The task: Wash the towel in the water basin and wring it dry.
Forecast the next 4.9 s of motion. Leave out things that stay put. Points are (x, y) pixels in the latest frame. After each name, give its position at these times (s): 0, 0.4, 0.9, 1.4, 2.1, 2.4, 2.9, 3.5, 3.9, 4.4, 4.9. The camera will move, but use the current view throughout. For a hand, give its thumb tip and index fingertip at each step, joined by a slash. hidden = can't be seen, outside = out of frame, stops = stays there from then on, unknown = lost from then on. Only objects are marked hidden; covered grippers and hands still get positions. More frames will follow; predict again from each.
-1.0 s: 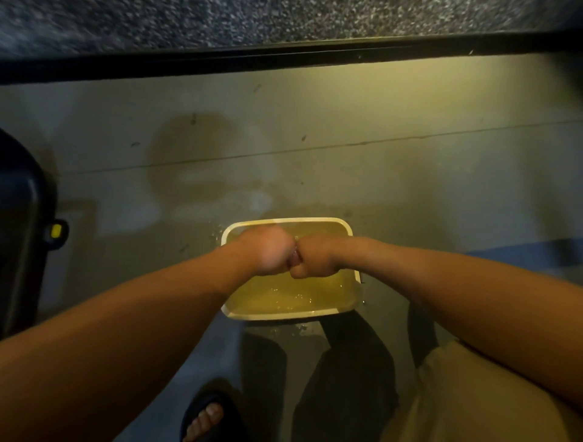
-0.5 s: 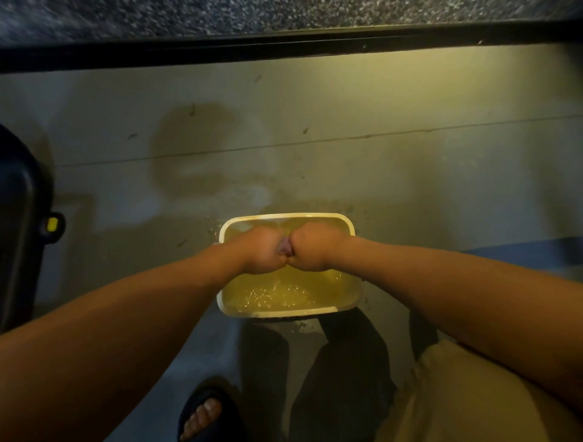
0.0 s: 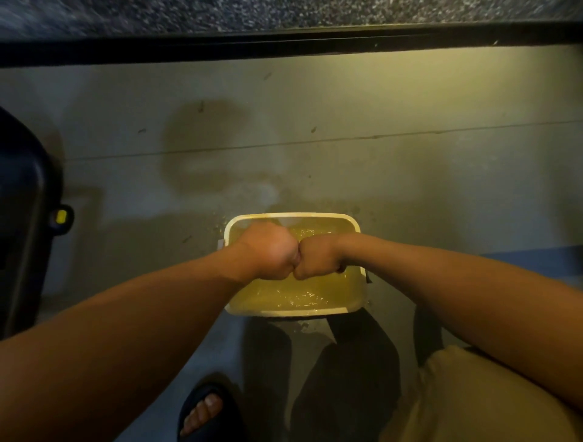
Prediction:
small grey and pink towel: (299, 255) (298, 248) (297, 238) (294, 239) (291, 240) (287, 244) (286, 235) (284, 224) (276, 173) (272, 177) (279, 163)
left hand: (293, 258)/(285, 259) (292, 270)/(289, 263) (297, 243)/(305, 218) (291, 251)/(290, 261) (304, 273)/(293, 266) (288, 246)/(288, 230) (290, 269)/(285, 268) (280, 237)/(274, 235) (269, 160)/(266, 170) (284, 162)/(275, 168) (260, 140)/(274, 148)
right hand: (296, 275)/(308, 277) (306, 241)/(307, 242) (297, 266)/(308, 259) (306, 236)/(312, 242) (307, 246)/(312, 242) (289, 267)/(298, 263) (297, 237)/(297, 241) (290, 238)/(296, 223) (279, 158)/(290, 174) (283, 142)/(282, 148) (316, 118)/(308, 139)

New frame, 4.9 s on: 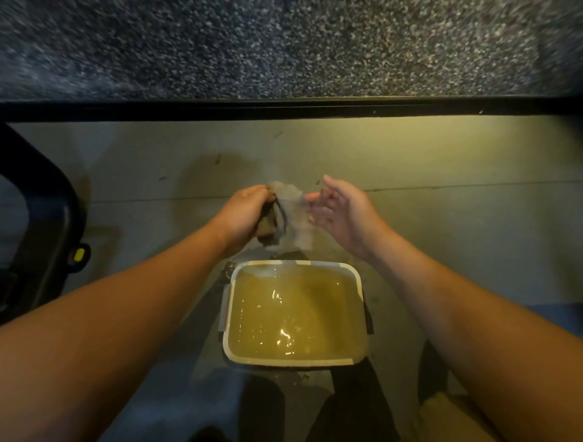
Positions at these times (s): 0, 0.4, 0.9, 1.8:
small grey and pink towel: (285, 217) (283, 223) (294, 221) (291, 276)
left hand: (270, 197)/(282, 204) (275, 191)/(279, 193) (283, 194)/(283, 200) (262, 292)/(265, 289)
right hand: (319, 181)/(312, 198) (301, 211)/(300, 209) (311, 207)/(315, 194) (314, 296)/(300, 290)

